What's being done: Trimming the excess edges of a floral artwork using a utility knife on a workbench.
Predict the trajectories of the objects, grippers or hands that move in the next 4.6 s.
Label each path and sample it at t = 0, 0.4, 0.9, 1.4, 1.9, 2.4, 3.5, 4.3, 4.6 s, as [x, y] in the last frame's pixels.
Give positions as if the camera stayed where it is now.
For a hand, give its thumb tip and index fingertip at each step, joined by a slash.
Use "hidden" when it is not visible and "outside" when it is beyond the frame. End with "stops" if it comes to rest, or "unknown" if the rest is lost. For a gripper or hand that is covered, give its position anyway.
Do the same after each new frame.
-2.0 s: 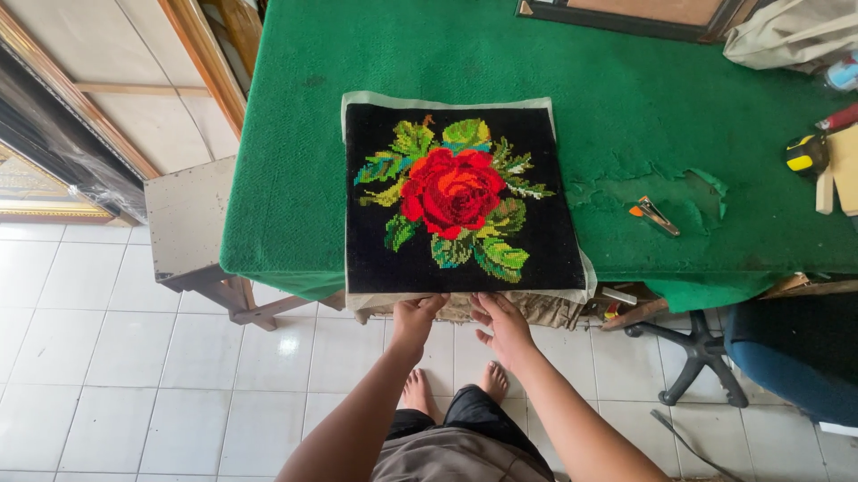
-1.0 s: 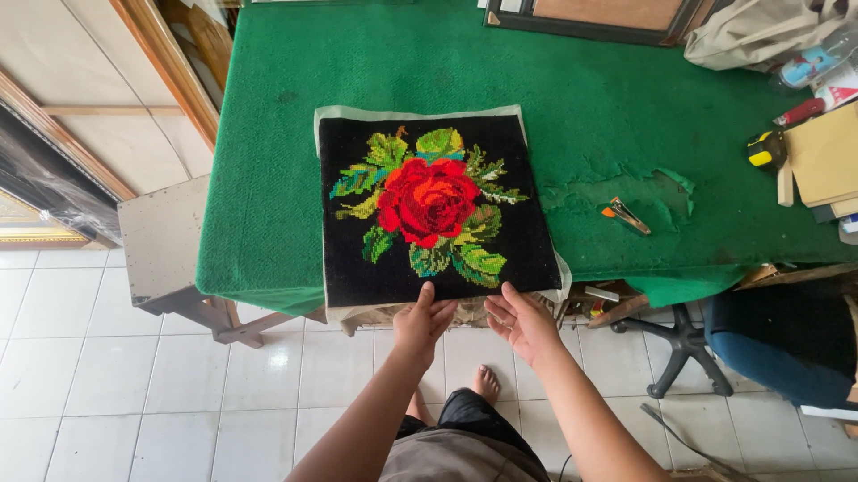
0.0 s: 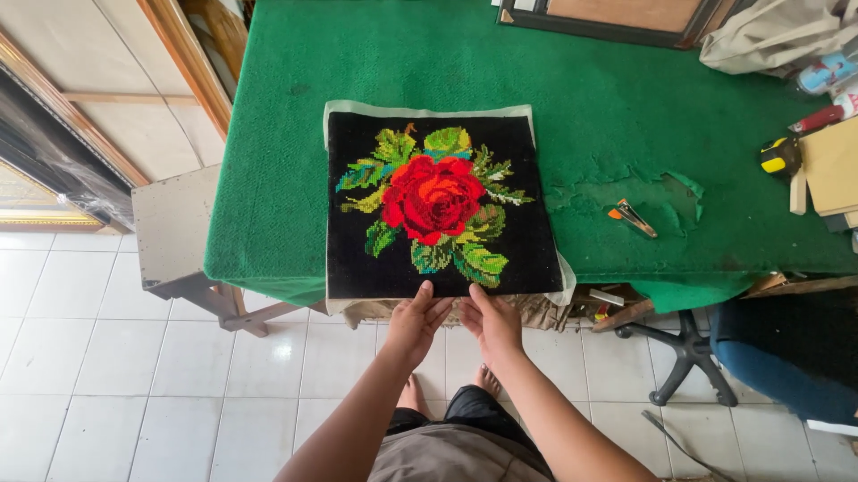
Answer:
small metal and orange stapler: [633, 218] [633, 218] [633, 218] [626, 213] [504, 288] [456, 327] [446, 308] [467, 319] [475, 323]
left hand: [429, 283]/[439, 292] [433, 280]/[441, 297] [427, 281]/[437, 295] [424, 278]/[432, 291] [424, 283]/[434, 289] [425, 281]/[436, 291] [455, 274]/[453, 303] [448, 271]/[455, 307] [455, 317]/[448, 301]
right hand: [469, 284]/[472, 294] [468, 285]/[473, 294] [503, 279]/[507, 289] [616, 215]/[633, 213] [513, 266]/[486, 278] [459, 298]/[447, 307] [440, 278]/[441, 296] [438, 282]/[439, 303] [454, 313]/[462, 329]

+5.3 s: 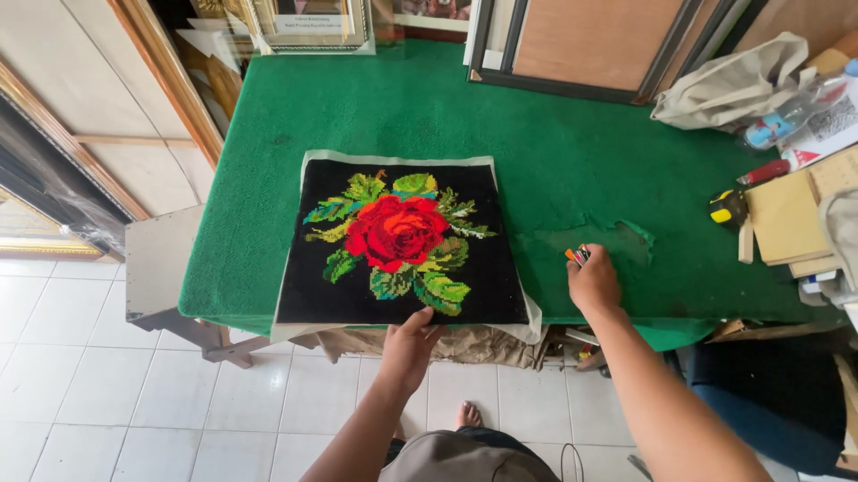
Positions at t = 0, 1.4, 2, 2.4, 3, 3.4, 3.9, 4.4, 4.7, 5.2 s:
red rose embroidery on black panel: [401, 236] [418, 209] [409, 242] [399, 239] [386, 249] stops
left hand: [432, 312]/[420, 311] [399, 271]/[398, 266] [285, 229]/[324, 234] [312, 359]/[323, 351] [351, 334]/[350, 334] [351, 338]/[355, 339] [281, 338]/[284, 341] [338, 352]/[335, 348] [362, 346]/[364, 342] [400, 353]/[408, 350]
right hand: [570, 263]/[586, 249] [408, 323]/[422, 290] [468, 298]/[465, 297] [428, 305]/[431, 306] [478, 336]/[478, 348] [526, 338]/[512, 339] [520, 330]/[514, 334] [450, 361]/[454, 350] [438, 344]/[438, 343] [441, 332]/[445, 335]

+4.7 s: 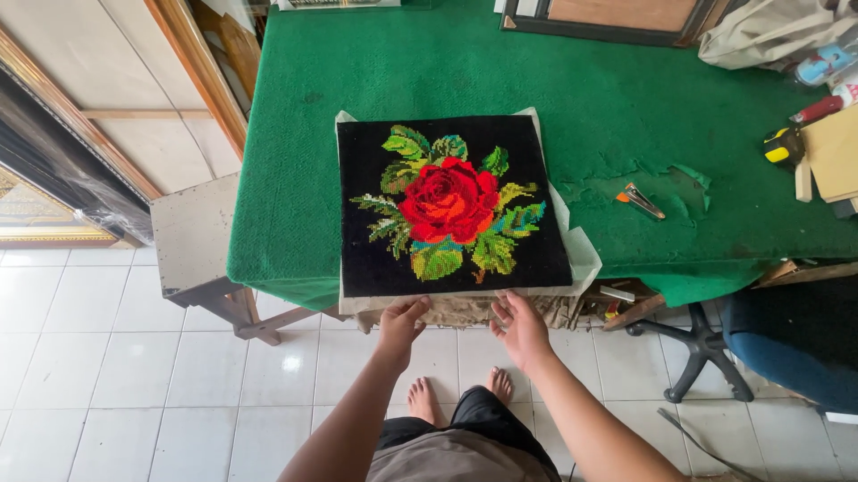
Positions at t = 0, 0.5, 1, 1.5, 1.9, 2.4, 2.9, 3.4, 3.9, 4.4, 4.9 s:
small metal and orange stapler: [641, 201] [641, 201] [641, 201] [641, 201] [641, 201] [641, 201] [641, 201] [641, 201] [641, 201] [634, 194] [575, 230]
left hand: [429, 299]/[429, 297] [468, 304]/[473, 303] [449, 274]/[458, 295] [444, 282]/[452, 294] [458, 280]/[455, 296] [457, 284]/[452, 296] [459, 286]/[450, 296] [459, 285]/[459, 293] [455, 287]/[459, 285] [467, 296]/[465, 301] [455, 284]/[465, 301]
right hand: [507, 293]/[506, 293] [505, 283]/[509, 286] [482, 301]/[479, 306] [486, 285]/[487, 293] [487, 283]/[494, 292] [574, 281]/[564, 289] [566, 280]/[574, 280] [568, 279]/[569, 294] [622, 272]/[637, 269] [629, 198]/[651, 186] [570, 221]/[572, 219]

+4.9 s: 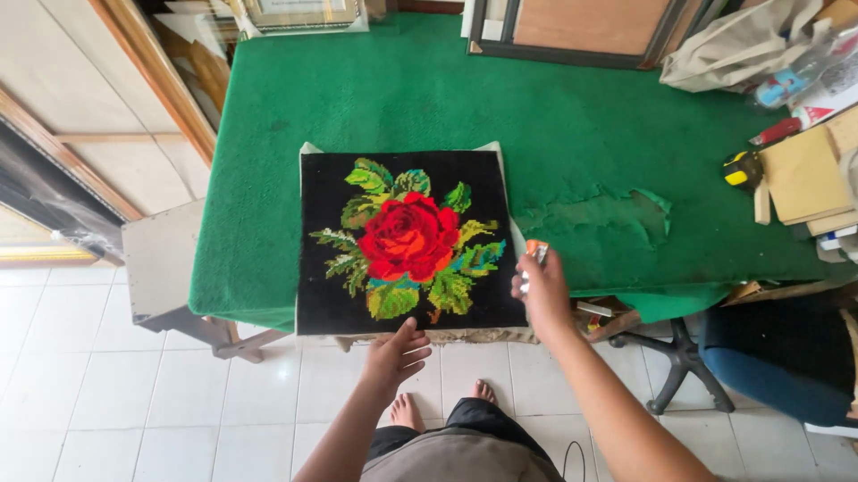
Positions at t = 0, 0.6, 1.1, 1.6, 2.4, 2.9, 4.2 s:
small metal and orange stapler: [532, 262] [432, 368] [420, 356] [412, 344] [422, 356] [415, 365] [409, 347]
left hand: [411, 320]/[424, 335] [411, 319]/[417, 331] [398, 310]/[406, 331] [401, 313]/[402, 332] [383, 313]/[391, 326] [403, 317]/[402, 329] [413, 318]/[417, 342]
right hand: [524, 257]/[527, 253] [429, 337]/[421, 346] [409, 323]/[407, 337] [406, 326]/[411, 341] [412, 319]/[424, 334] [415, 334]/[401, 352] [401, 308]/[401, 329]

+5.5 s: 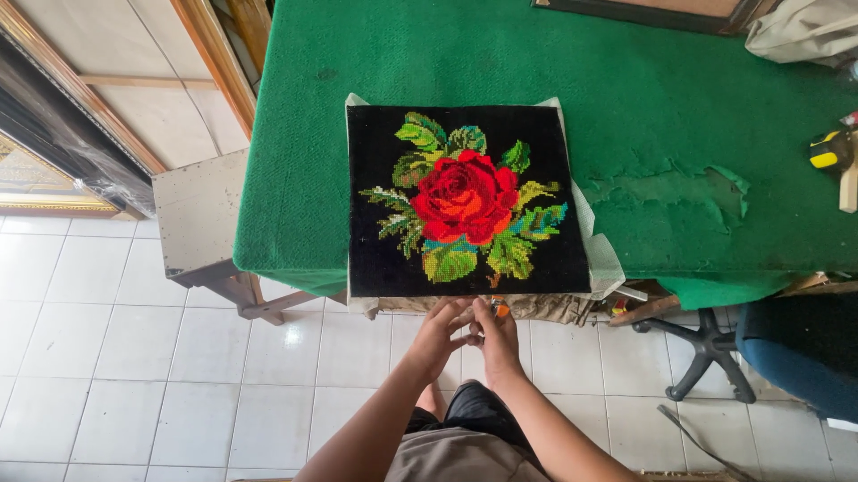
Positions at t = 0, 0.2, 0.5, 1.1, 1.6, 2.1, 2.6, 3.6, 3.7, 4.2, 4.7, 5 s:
red rose embroidery on black panel: [463, 197] [462, 196] [462, 196] [466, 196] [496, 165] [506, 178] [445, 205] [441, 207] [441, 205] [428, 208] stops
small metal and orange stapler: [497, 313] [504, 309] [500, 314] [559, 268] [653, 200] [663, 207] stops
left hand: [466, 299]/[471, 297] [470, 284]/[463, 297] [473, 284]/[466, 296] [496, 281]/[464, 292] [485, 268]/[485, 264] [428, 233]/[431, 217] [309, 294]/[305, 296] [382, 327]/[375, 326] [379, 327]/[373, 326] [355, 360]/[358, 366] [356, 306]/[350, 322] [331, 302]/[348, 314]
right hand: [475, 300]/[478, 312] [482, 291]/[483, 307] [478, 295]/[482, 309] [555, 277]/[570, 252] [666, 203]/[680, 177] [596, 229]/[600, 225] [490, 296]/[506, 305] [410, 341]/[408, 340] [399, 326]/[398, 335] [404, 311]/[412, 321] [405, 309]/[410, 319] [389, 316]/[395, 322]

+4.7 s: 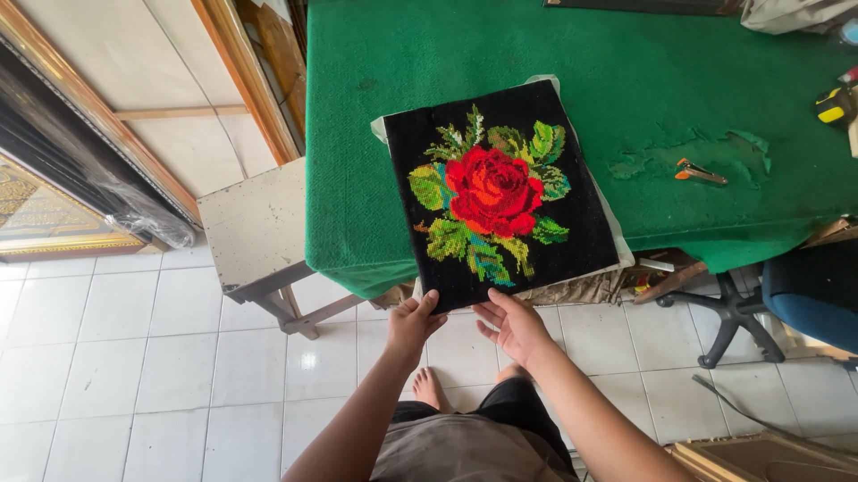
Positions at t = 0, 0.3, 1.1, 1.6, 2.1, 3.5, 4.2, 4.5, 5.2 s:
left hand: [436, 292]/[431, 308] [413, 291]/[429, 301] [401, 300]/[400, 296] [437, 293]/[431, 297] [436, 292]/[429, 297] [454, 274]/[443, 266] [459, 300]/[451, 289] [460, 303]/[446, 294] [454, 303]/[438, 295]
right hand: [487, 288]/[492, 297] [474, 296]/[478, 301] [466, 304]/[474, 298] [465, 313]/[477, 309] [465, 312]/[472, 314] [494, 286]/[508, 289] [486, 302]/[495, 309] [482, 287]/[483, 295] [488, 278]/[483, 294]

